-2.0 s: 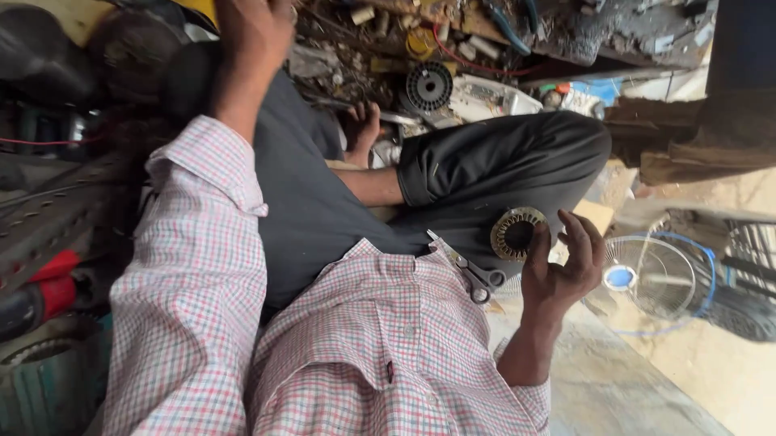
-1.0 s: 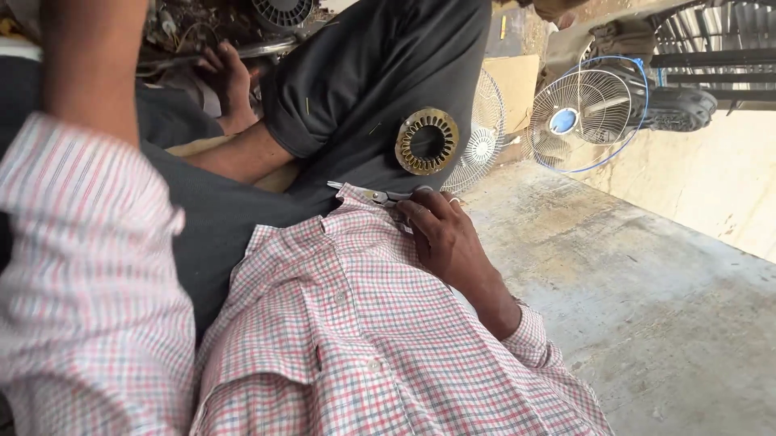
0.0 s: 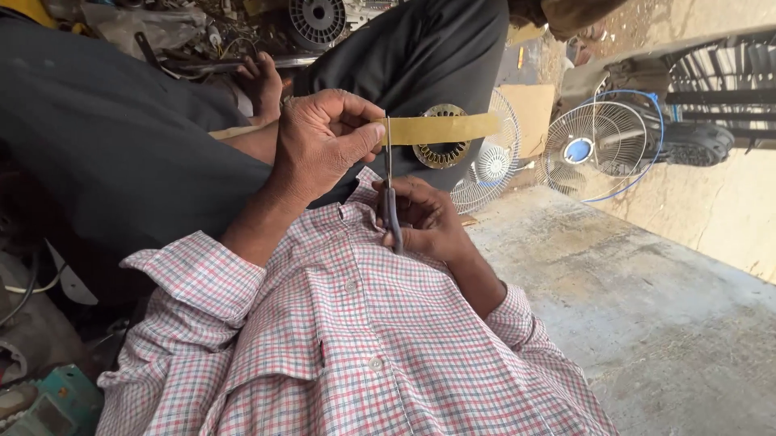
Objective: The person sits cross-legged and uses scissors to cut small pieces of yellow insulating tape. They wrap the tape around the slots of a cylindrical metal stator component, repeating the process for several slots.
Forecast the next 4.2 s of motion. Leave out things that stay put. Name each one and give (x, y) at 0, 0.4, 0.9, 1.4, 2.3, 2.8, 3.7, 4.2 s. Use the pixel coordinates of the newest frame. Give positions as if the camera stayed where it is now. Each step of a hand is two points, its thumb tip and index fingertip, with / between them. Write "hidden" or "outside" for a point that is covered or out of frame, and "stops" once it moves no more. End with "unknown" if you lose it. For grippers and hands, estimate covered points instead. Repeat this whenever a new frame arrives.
grey-handled scissors: (390, 188) (390, 187) (386, 188) (375, 185) (388, 177) (385, 177) (409, 180) (377, 178)
long yellow insulation strip: (439, 128) (440, 132) (440, 144) (445, 153) (418, 108) (421, 128) stops
left hand: (379, 125)/(379, 117) (383, 128)/(382, 121) (382, 141)/(382, 132) (394, 137)/(396, 127) (376, 97)/(376, 88) (388, 122)/(387, 116) (355, 128)/(358, 101) (358, 120)/(335, 68)
right hand: (386, 242)/(379, 185) (383, 238)/(377, 186) (379, 236)/(374, 192) (369, 226)/(364, 192) (385, 221)/(378, 181) (380, 220)/(376, 185) (409, 232)/(397, 184) (377, 230)/(367, 179)

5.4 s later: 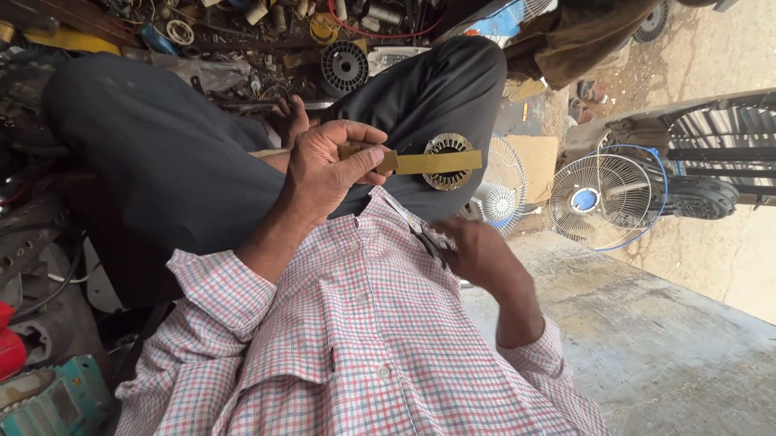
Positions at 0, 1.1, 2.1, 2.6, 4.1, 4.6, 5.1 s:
grey-handled scissors: (418, 230) (419, 237) (403, 212) (403, 212) hidden hidden hidden
small yellow insulation slot liner: (382, 160) (386, 189) (390, 171) (391, 175) (385, 192) (386, 180) (378, 186)
left hand: (381, 150)/(383, 136) (387, 188)/(390, 178) (386, 162)/(372, 125) (387, 163)/(374, 126) (383, 197)/(385, 192) (386, 181)/(388, 175) (380, 190)/(381, 184)
right hand: (437, 249)/(431, 229) (434, 261)/(426, 226) (398, 259)/(397, 207) (398, 261)/(395, 211) (393, 193)/(389, 188) (392, 183)/(391, 179) (387, 192)/(388, 184)

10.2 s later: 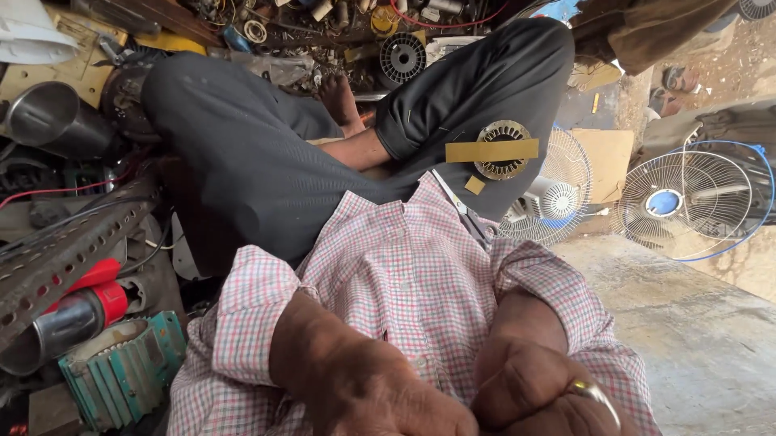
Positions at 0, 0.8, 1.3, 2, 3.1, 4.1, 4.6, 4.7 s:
long yellow insulation strip: (491, 150) (491, 150) (491, 150) (491, 150) (491, 150) (496, 121) (521, 87) (521, 86)
small yellow insulation slot liner: hidden (494, 358) (430, 187) (437, 190) (442, 195) (429, 166) stops
left hand: outside/(478, 426) (484, 364)/(475, 356) (428, 186)/(425, 174) (425, 195)/(430, 188) (441, 192)/(444, 182) (423, 168)/(422, 161) (420, 164)/(418, 160) (418, 163)/(417, 159)
right hand: outside (504, 342)/(508, 317) (439, 196)/(446, 185) (447, 191)/(447, 187) (446, 202)/(446, 197) (527, 125)/(527, 112) (550, 102)/(554, 97) (543, 104)/(557, 91)

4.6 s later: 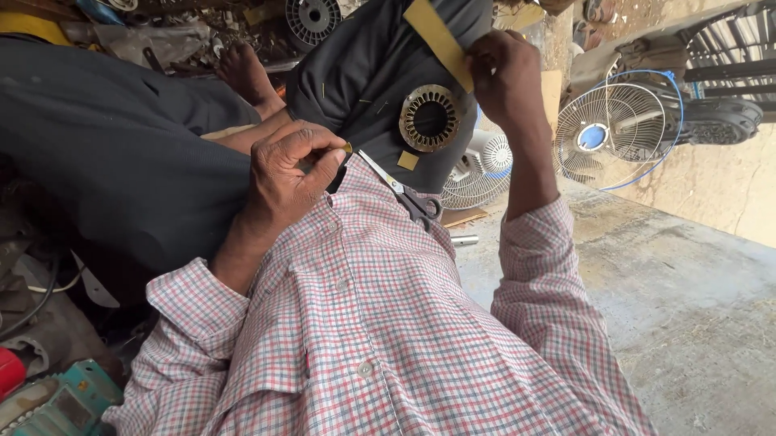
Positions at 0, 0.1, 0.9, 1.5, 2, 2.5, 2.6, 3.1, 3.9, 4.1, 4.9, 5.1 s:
slotted metal stator ring: (429, 117) (429, 117) (428, 156) (416, 153) (418, 147) (419, 154) (418, 154) (421, 147) (382, 139) (385, 145) (372, 164) (376, 168)
small yellow insulation slot liner: (347, 148) (346, 147) (390, 165) (384, 153) (390, 145) (388, 144) (387, 144) hidden hidden hidden hidden hidden
left hand: (341, 149)/(339, 144) (339, 148)/(336, 143) (380, 167)/(372, 159) (381, 156)/(376, 138) (378, 145)/(381, 126) (375, 148)/(374, 136) (375, 150)/(374, 138) (378, 146)/(372, 118) (381, 194)/(377, 157) (385, 194)/(384, 159) (361, 218)/(366, 182) (366, 216)/(372, 183)
right hand: (473, 57)/(477, 51) (466, 60)/(479, 44) (490, 158)/(410, 106) (464, 164)/(404, 103) (464, 165)/(407, 96) (462, 171)/(409, 100) (463, 170)/(409, 99) (472, 158)/(411, 90) (409, 146)/(411, 92) (402, 145)/(407, 92) (405, 179)/(425, 120) (402, 182)/(427, 124)

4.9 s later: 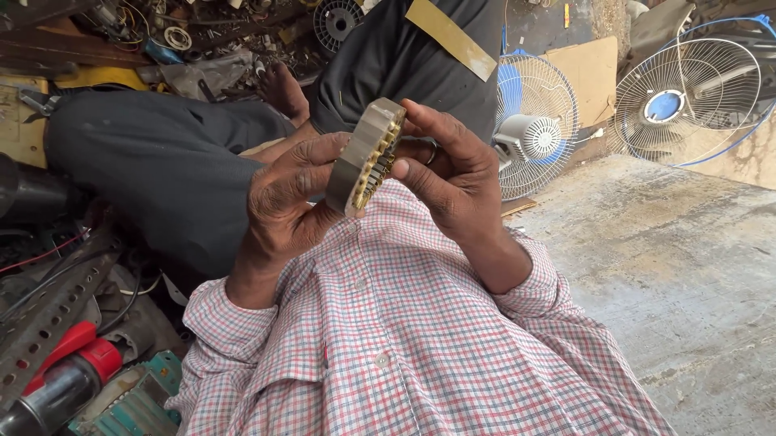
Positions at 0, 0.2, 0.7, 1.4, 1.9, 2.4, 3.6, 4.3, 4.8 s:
slotted metal stator ring: (367, 157) (371, 161) (433, 161) (425, 168) (424, 163) (399, 180) (369, 171) (416, 148) (416, 148)
small yellow insulation slot liner: hidden hidden hidden hidden hidden hidden (394, 170) (446, 117) (410, 133)
left hand: (359, 208)/(357, 174) (363, 206)/(362, 174) (370, 188)/(362, 161) (379, 168)/(371, 152) (409, 216)/(388, 129) (423, 205)/(390, 128) (392, 233)/(342, 97) (430, 165)/(421, 105) (400, 137)/(397, 136)
right hand: (400, 169)/(410, 109) (398, 171)/(414, 113) (420, 157)/(418, 101) (408, 156)/(408, 107) (408, 150)/(410, 103) (399, 164)/(395, 138) (416, 169)/(417, 165) (464, 119)/(452, 106) (420, 143)/(418, 130)

